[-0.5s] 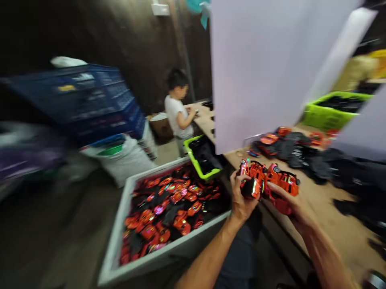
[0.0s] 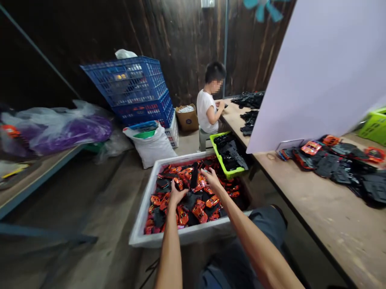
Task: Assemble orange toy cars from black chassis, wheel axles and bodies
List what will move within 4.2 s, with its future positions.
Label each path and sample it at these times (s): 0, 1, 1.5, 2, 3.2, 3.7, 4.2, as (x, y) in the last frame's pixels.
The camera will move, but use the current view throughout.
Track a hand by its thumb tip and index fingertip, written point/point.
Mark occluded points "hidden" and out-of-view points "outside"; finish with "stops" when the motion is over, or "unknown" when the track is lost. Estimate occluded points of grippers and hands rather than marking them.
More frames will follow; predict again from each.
bunch of orange toy cars: (317, 158) (309, 160) (304, 170) (307, 156) (192, 201) hidden hidden
bunch of orange toy cars: (338, 146) (338, 146) (338, 146) (338, 146) (338, 146) (330, 148) (324, 149)
left hand: (193, 187)/(183, 178) (314, 172)/(302, 153) (307, 172)/(295, 156) (320, 151)/(308, 146) (183, 195)/(178, 193) (278, 163)/(276, 155) (321, 153)/(322, 142)
right hand: (204, 168)/(206, 167) (317, 169)/(326, 160) (339, 163)/(338, 163) (315, 150)/(319, 149) (210, 184)/(211, 178) (348, 151)/(352, 149) unknown

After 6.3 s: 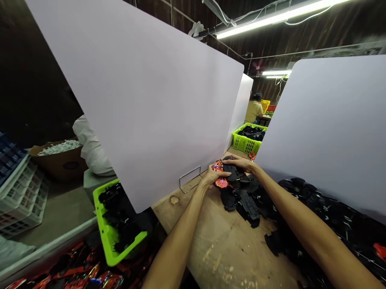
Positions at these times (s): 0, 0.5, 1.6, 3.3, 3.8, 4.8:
bunch of orange toy cars: (224, 173) (218, 173) (211, 168) hidden hidden hidden
black car chassis: hidden hidden hidden (231, 196) (228, 202) outside

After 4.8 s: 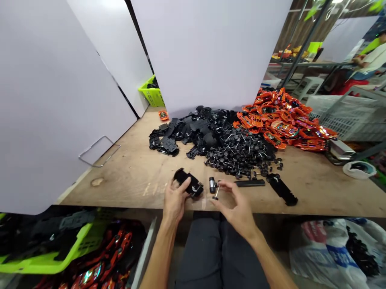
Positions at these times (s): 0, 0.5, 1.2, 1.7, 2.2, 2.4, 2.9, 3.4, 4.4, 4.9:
black car chassis: (188, 183) (209, 195) (220, 194) (224, 193) (223, 198) (222, 196) (218, 196) (226, 188) (227, 190) (220, 191)
wheel axle: (217, 190) (233, 178) hidden hidden hidden hidden hidden hidden hidden hidden
orange car body: hidden hidden (306, 138) (265, 160) (222, 193) (221, 193) (218, 192) (225, 192) (227, 193) (219, 193)
left hand: (192, 178)/(183, 175) (208, 190)/(199, 188) (217, 189)/(208, 189) (215, 182)/(212, 187) (220, 187)/(209, 190) (219, 186)/(209, 190) (219, 184)/(210, 190) (225, 197)/(223, 190) (230, 197)/(226, 190) (220, 191)/(216, 191)
right hand: (215, 200)/(219, 183) (225, 188)/(228, 169) (290, 139)/(290, 133) (268, 169)/(267, 151) (229, 203)/(221, 185) (229, 201)/(219, 186) (221, 207)/(216, 185) (229, 195)/(228, 188) (232, 195)/(236, 184) (229, 194)/(222, 190)

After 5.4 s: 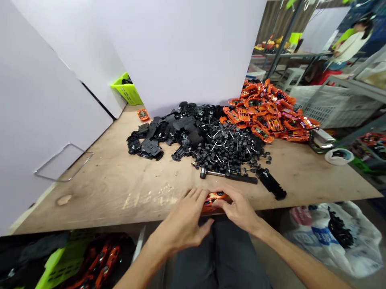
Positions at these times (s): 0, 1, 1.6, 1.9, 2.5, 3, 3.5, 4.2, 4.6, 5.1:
black car chassis: (195, 213) (176, 248) (175, 233) (181, 230) (188, 232) (182, 218) (197, 199) (83, 183) (64, 187) (19, 198)
orange car body: (213, 201) (168, 265) (168, 244) (175, 239) (184, 243) (180, 213) (196, 193) (79, 180) (62, 187) (8, 208)
small hammer: (228, 176) (211, 179) (226, 188) (223, 190) (233, 193) (226, 186) stops
black car chassis: (271, 183) (271, 183) (271, 183) (271, 183) (271, 183) (271, 183) (271, 183) (271, 185) (271, 186) (192, 184)
left hand: (211, 215)/(215, 198) (196, 228)/(205, 218) (194, 226)/(204, 217) (194, 225)/(204, 216) (198, 225)/(204, 220) (196, 209)/(193, 198) (197, 206)/(198, 197) (97, 177)/(87, 182) unknown
right hand: (215, 200)/(209, 195) (205, 183)/(203, 181) (227, 200)/(210, 195) (223, 193)/(209, 187) (225, 195)/(213, 189) (209, 212)/(210, 199) (214, 202)/(208, 198) unknown

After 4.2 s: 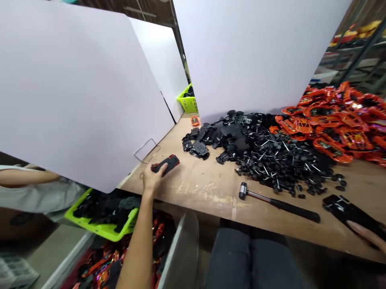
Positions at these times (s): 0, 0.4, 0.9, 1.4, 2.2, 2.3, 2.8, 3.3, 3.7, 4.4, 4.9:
black car chassis: (165, 165) (158, 165) (146, 164) stops
orange car body: (166, 163) (158, 165) (146, 168) stops
black car chassis: (345, 218) (348, 219) (239, 188) (223, 197) (244, 213) (247, 210) (259, 211) (267, 216) (251, 215) (247, 218) (253, 202)
wheel axle: hidden hidden (288, 187) (305, 180) hidden hidden hidden hidden hidden hidden hidden
orange car body: hidden hidden hidden hidden hidden hidden (372, 153) (373, 209) (347, 211) (247, 213) (253, 207)

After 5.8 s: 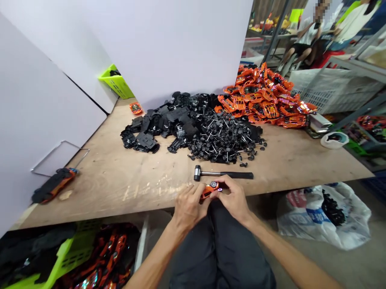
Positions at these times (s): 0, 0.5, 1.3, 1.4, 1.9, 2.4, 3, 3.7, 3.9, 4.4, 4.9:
small hammer: (224, 174) (224, 174) (224, 174) (224, 174) (225, 188) (228, 190) (228, 181) stops
black car chassis: (209, 187) (193, 194) (191, 205) (190, 206) (189, 213) (188, 214) (189, 212) (191, 214) (183, 213) (200, 200) (188, 193)
orange car body: (209, 191) (194, 190) (203, 198) (200, 211) (186, 218) (186, 223) (187, 220) (192, 221) (184, 203) (200, 195) (194, 194)
left hand: (214, 196)/(209, 192) (195, 196)/(193, 187) (198, 215)/(198, 196) (199, 222)/(198, 206) (188, 215)/(198, 208) (184, 215)/(196, 207) (185, 213)/(195, 205) (193, 209)/(198, 210) (192, 213)/(192, 201) (205, 204)/(204, 188) (191, 186)/(194, 184)
right hand: (211, 191)/(213, 185) (204, 193)/(200, 185) (201, 196)/(196, 192) (204, 189)/(200, 184) (216, 189)/(198, 183) (217, 190)/(197, 185) (223, 187)/(206, 180) (210, 180)/(199, 176) (213, 188)/(209, 177) (211, 195)/(208, 187) (211, 187)/(210, 170)

